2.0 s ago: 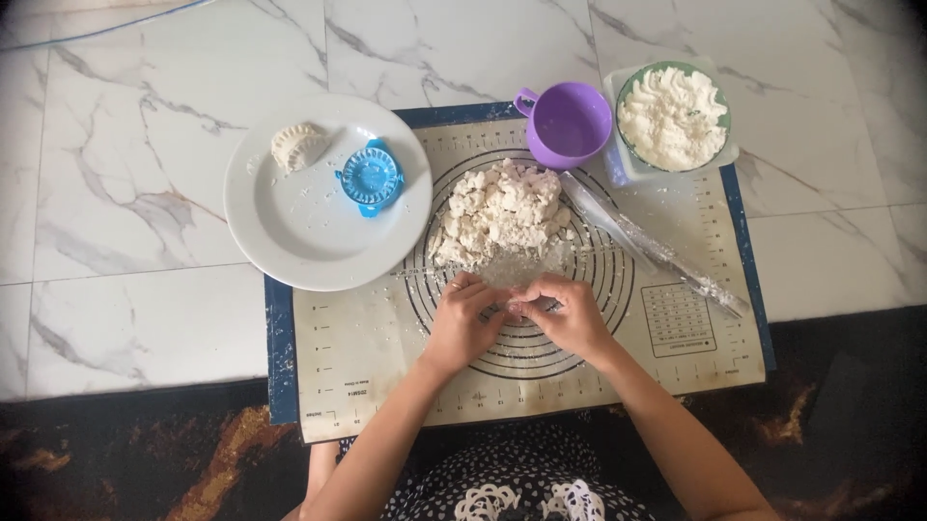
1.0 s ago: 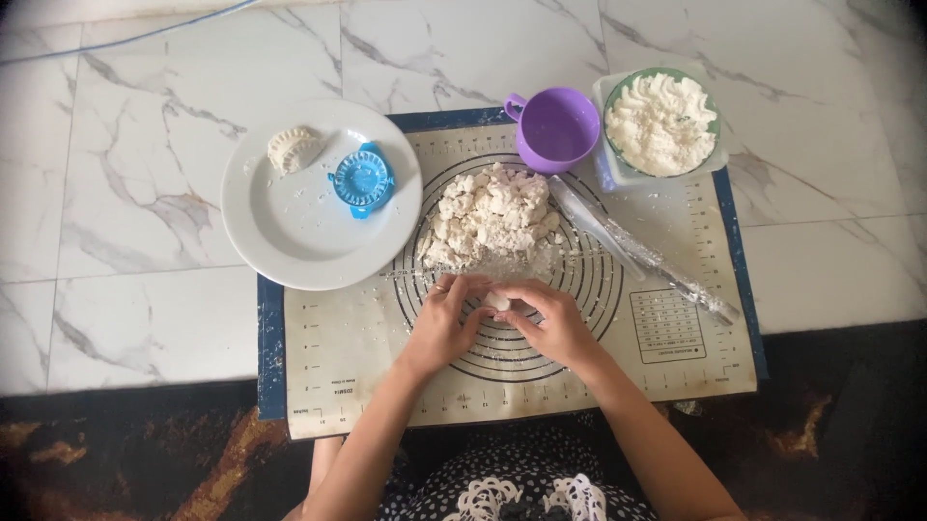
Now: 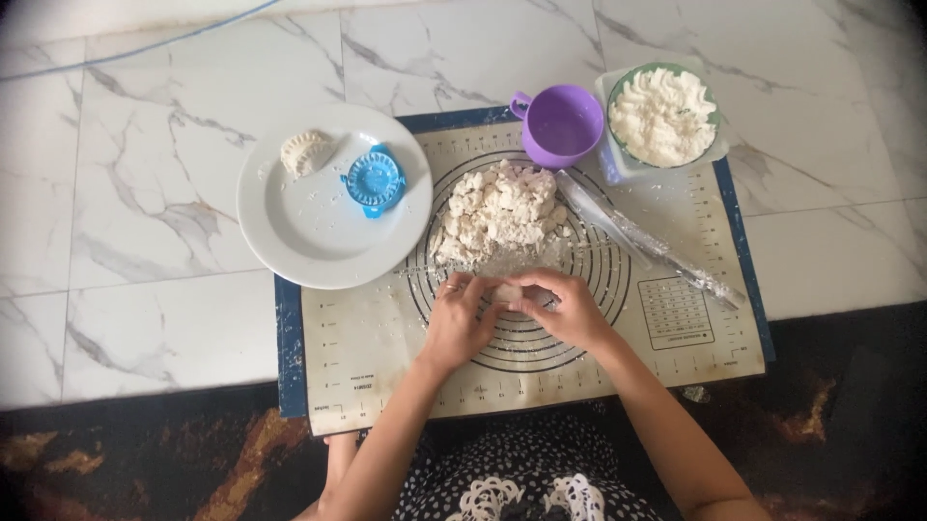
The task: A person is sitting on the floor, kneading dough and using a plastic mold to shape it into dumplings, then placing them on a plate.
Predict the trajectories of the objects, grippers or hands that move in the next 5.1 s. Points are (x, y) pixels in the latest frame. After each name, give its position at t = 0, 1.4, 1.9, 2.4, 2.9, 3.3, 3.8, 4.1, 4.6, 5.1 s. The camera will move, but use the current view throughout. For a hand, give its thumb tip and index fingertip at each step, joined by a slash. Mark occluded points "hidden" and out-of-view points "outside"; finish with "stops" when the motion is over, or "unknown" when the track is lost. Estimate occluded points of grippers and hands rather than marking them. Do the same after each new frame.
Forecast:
metal rolling pin: (650, 239) (650, 239) (650, 239) (650, 239) (662, 231) (612, 266) (522, 313) (510, 288) (507, 288) (511, 298)
left hand: (503, 303)/(499, 284) (509, 311)/(506, 285) (513, 315)/(508, 290) (591, 285)/(564, 216) (595, 292)/(559, 218) (505, 282)/(454, 230) (490, 271)/(429, 228) (483, 236)/(427, 196) (492, 241)/(424, 198) (500, 261)/(433, 215)
right hand: (509, 300)/(509, 280) (515, 306)/(513, 278) (518, 302)/(518, 291) (639, 243)/(650, 218) (661, 244)/(676, 225) (620, 282)/(627, 256) (534, 316)/(524, 291) (530, 242)/(564, 195) (520, 241)/(559, 194) (525, 259)/(561, 212)

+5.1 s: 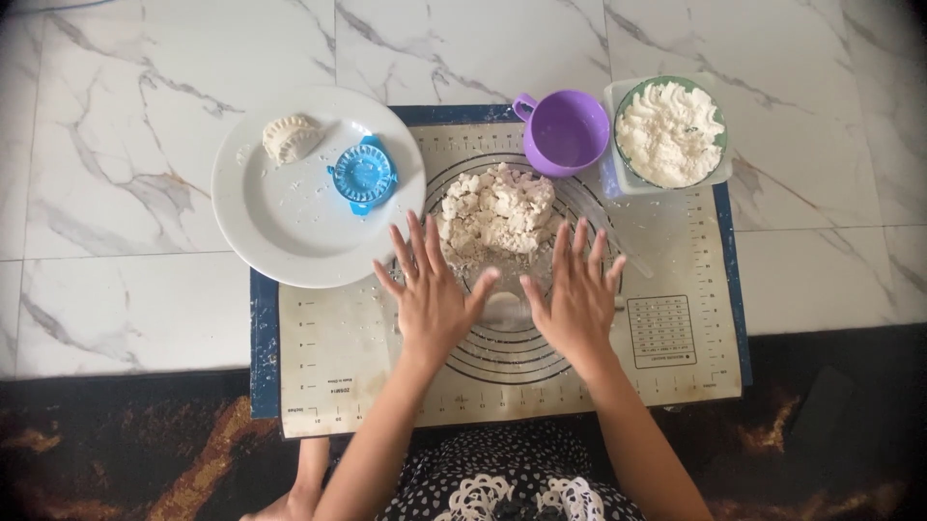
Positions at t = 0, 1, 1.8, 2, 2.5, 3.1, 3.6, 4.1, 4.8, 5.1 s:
metal rolling pin: (507, 311) (516, 324) (515, 302) (514, 299) (512, 296) (513, 291) (516, 305) (514, 303) (514, 317) (514, 300)
left hand: (499, 274)/(431, 220) (507, 306)/(452, 247) (512, 268)/(459, 206) (513, 263)/(460, 203) (509, 256)/(453, 198) (510, 249)/(454, 197) (517, 273)/(456, 216) (513, 258)/(450, 207) (516, 294)/(451, 238) (510, 262)/(445, 211)
right hand: (524, 272)/(563, 225) (536, 291)/(567, 246) (533, 254)/(570, 208) (533, 249)/(574, 206) (531, 243)/(570, 201) (529, 234)/(570, 188) (532, 261)/(573, 212) (527, 253)/(573, 208) (526, 288)/(569, 243) (518, 251)/(569, 205)

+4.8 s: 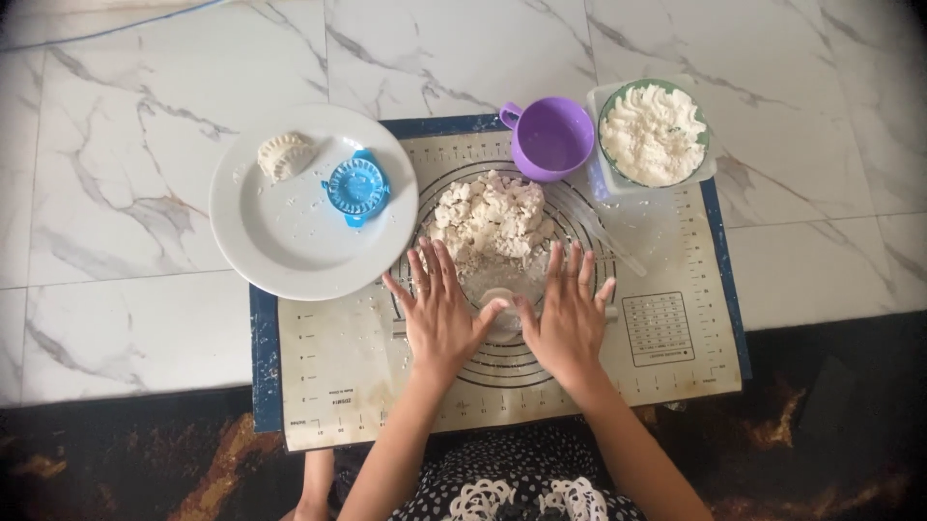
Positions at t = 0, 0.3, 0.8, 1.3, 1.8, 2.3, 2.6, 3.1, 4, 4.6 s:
metal rolling pin: (504, 321) (503, 304) (508, 328) (508, 323) (509, 314) (512, 339) (512, 314) (513, 339) (662, 264) (660, 259)
left hand: (506, 298)/(442, 246) (499, 268)/(435, 219) (509, 317)/(451, 255) (511, 309)/(452, 249) (515, 286)/(455, 225) (526, 350)/(463, 278) (521, 297)/(465, 228) (532, 345)/(464, 273) (507, 362)/(491, 280) (512, 358)/(492, 298)
right hand: (516, 292)/(557, 246) (506, 257)/(554, 209) (523, 299)/(561, 257) (517, 300)/(549, 248) (513, 269)/(547, 220) (527, 328)/(556, 279) (523, 269)/(557, 224) (522, 331)/(561, 275) (675, 299)/(702, 285) (668, 280)/(694, 266)

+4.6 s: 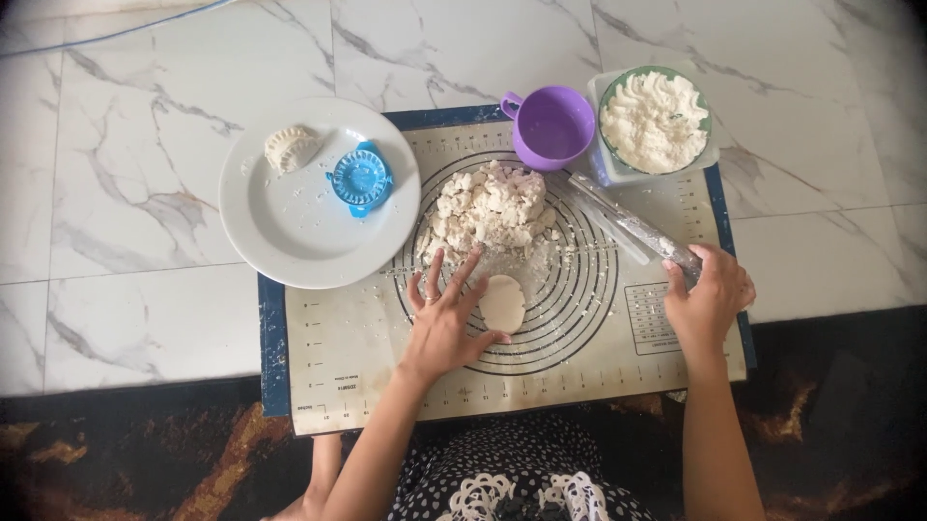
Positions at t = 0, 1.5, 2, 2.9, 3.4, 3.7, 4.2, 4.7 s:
small piece of white dough: (501, 304) (501, 304) (501, 304) (498, 304) (491, 295) (518, 301) (522, 293) (513, 306)
translucent plastic knife: (610, 229) (561, 289) (540, 282) (528, 310) (512, 331) (551, 335) (553, 319) (617, 290)
right hand: (666, 264)/(691, 248) (589, 306)/(584, 296) (566, 288)/(568, 286) (551, 316)/(552, 321) (524, 344)/(526, 349) (565, 337)/(565, 344) (570, 320)/(571, 327) (641, 301)/(636, 296)

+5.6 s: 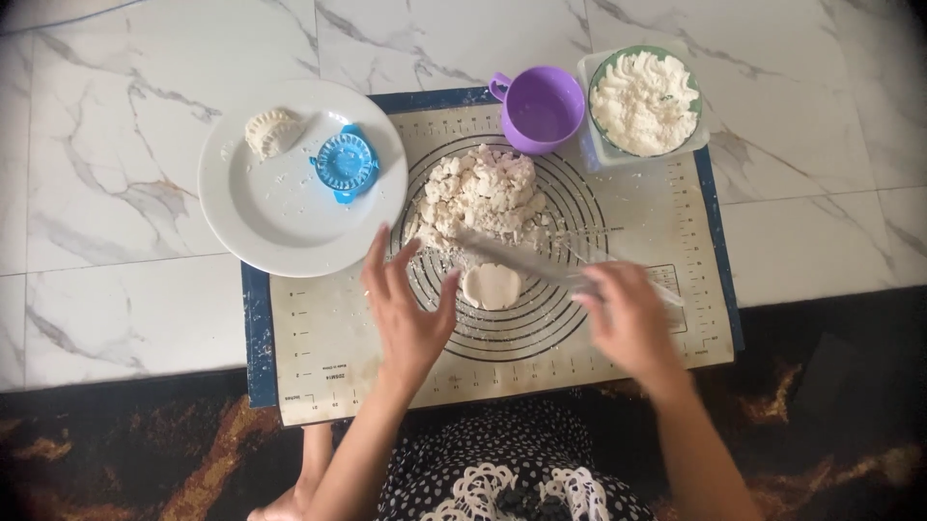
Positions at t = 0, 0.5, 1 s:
metal rolling pin: (562, 274) (515, 288) (510, 293)
left hand: (457, 269)/(418, 237) (494, 237)/(447, 185) (485, 261)/(433, 212)
right hand: (577, 291)/(577, 267) (520, 282)/(527, 245) (527, 272)/(559, 228)

